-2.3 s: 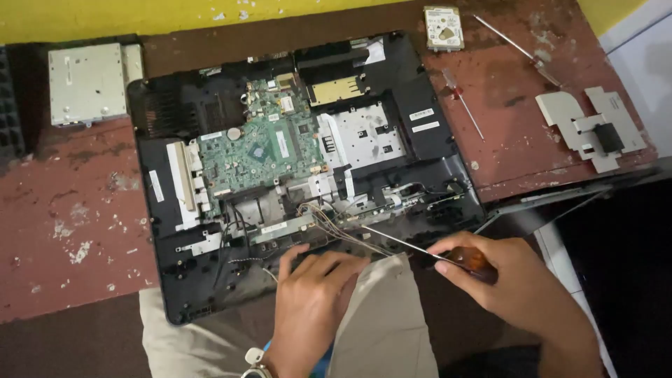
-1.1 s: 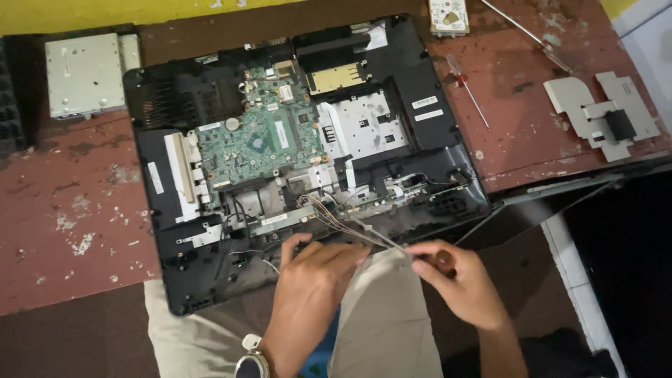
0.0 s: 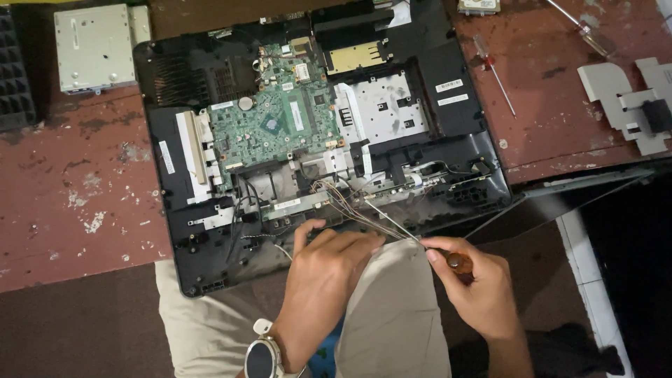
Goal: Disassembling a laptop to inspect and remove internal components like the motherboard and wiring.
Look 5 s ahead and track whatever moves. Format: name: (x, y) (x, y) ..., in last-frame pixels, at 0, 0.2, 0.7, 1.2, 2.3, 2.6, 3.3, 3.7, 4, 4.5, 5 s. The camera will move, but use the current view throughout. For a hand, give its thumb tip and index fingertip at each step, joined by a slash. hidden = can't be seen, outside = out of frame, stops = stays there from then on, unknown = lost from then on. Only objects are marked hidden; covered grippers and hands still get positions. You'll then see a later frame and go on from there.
orange-handled screwdriver: (461, 267) (462, 263) (468, 270) (465, 270) (473, 260) (476, 258) (477, 251) (483, 239) (545, 266) (566, 287) (569, 115)
blue-handled screwdriver: (412, 236) (424, 224) (416, 235) (409, 238) (418, 232) (419, 232) (421, 229) (433, 220) (489, 233) (521, 248) (548, 88)
open black laptop chassis with motherboard: (318, 142) (319, 141) (319, 142) (320, 141) (320, 140) (320, 142) (319, 139) (322, 139) (331, 145) stops
right hand: (431, 256)/(425, 245) (436, 247)/(433, 233) (437, 256)/(430, 245) (431, 262)/(424, 254) (440, 250)/(429, 243) (441, 250)/(430, 245) (444, 246)/(431, 242) (454, 232)/(441, 229) (506, 261)/(495, 248) (541, 283)/(531, 261) (551, 112)/(566, 114)

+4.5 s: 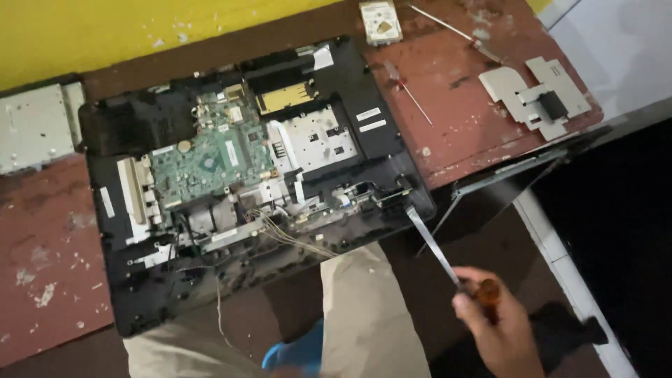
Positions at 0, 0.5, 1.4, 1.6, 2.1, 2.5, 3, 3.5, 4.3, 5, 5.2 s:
orange-handled screwdriver: (488, 298) (476, 141) (457, 309) (449, 272) (373, 208) (394, 224) (402, 276) (356, 345) (468, 315) (486, 297) (497, 228)
blue-handled screwdriver: (445, 265) (455, 119) (442, 119) stops
right hand: (466, 296)/(459, 276) (460, 140)/(475, 140) (464, 281)/(437, 284) (415, 261)/(411, 253) (380, 219)/(369, 201) (382, 244)/(376, 222) (379, 284)/(381, 265) (340, 345)/(338, 346) (489, 351)/(505, 344) (495, 326)/(488, 296) (504, 252)/(501, 229)

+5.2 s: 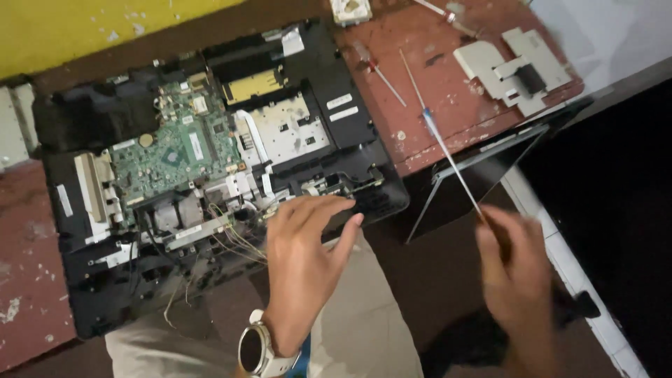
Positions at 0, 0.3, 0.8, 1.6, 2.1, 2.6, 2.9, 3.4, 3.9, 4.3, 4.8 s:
orange-handled screwdriver: (476, 207) (453, 103) (436, 91) (436, 101) stops
blue-handled screwdriver: (420, 99) (420, 99) (415, 101) (421, 238) (419, 237) (415, 244) (421, 241) (417, 234) (429, 241) (405, 236) (391, 234)
left hand: (357, 220)/(351, 204) (343, 234)/(338, 217) (348, 229)/(343, 213) (365, 229)/(346, 183) (362, 231)/(344, 180) (359, 235)/(342, 182) (359, 233)/(342, 181) (360, 235)/(343, 184) (365, 238)/(342, 184) (363, 235)/(343, 185) (361, 234)/(342, 184)
right hand: (482, 231)/(480, 208) (456, 119)/(460, 105) (418, 115)/(431, 116) (436, 257)/(424, 245) (434, 259)/(422, 241) (432, 264)/(420, 246) (431, 256)/(421, 236) (436, 249)/(418, 233) (443, 253)/(438, 233) (417, 258)/(403, 231) (404, 254)/(392, 227)

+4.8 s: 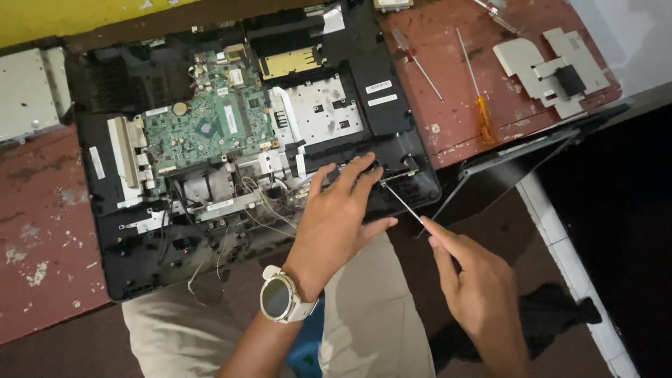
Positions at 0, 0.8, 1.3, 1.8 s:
blue-handled screwdriver: (424, 224) (487, 190) (420, 163) (411, 165)
left hand: (392, 221)/(379, 169) (388, 191)/(389, 174) (391, 177)/(391, 175) (397, 173)/(395, 173)
right hand: (436, 244)/(424, 217) (462, 212)/(478, 233) (420, 165)/(440, 186) (414, 171)/(436, 183)

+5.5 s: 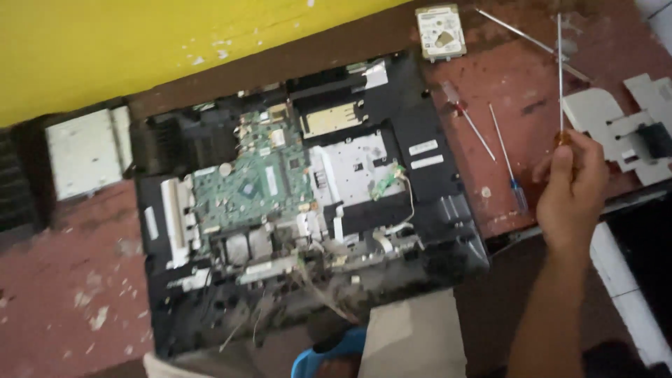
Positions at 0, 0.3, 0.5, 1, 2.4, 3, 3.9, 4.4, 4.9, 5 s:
orange-handled screwdriver: (561, 121) (567, 184) (525, 316) (465, 323) (464, 372) (464, 355) (460, 340) (458, 333) (462, 330) (464, 336)
right hand: (564, 148)/(558, 136) (567, 222)/(572, 205) (530, 350)/(543, 328) outside outside/(469, 377) (466, 367)/(461, 354) unknown

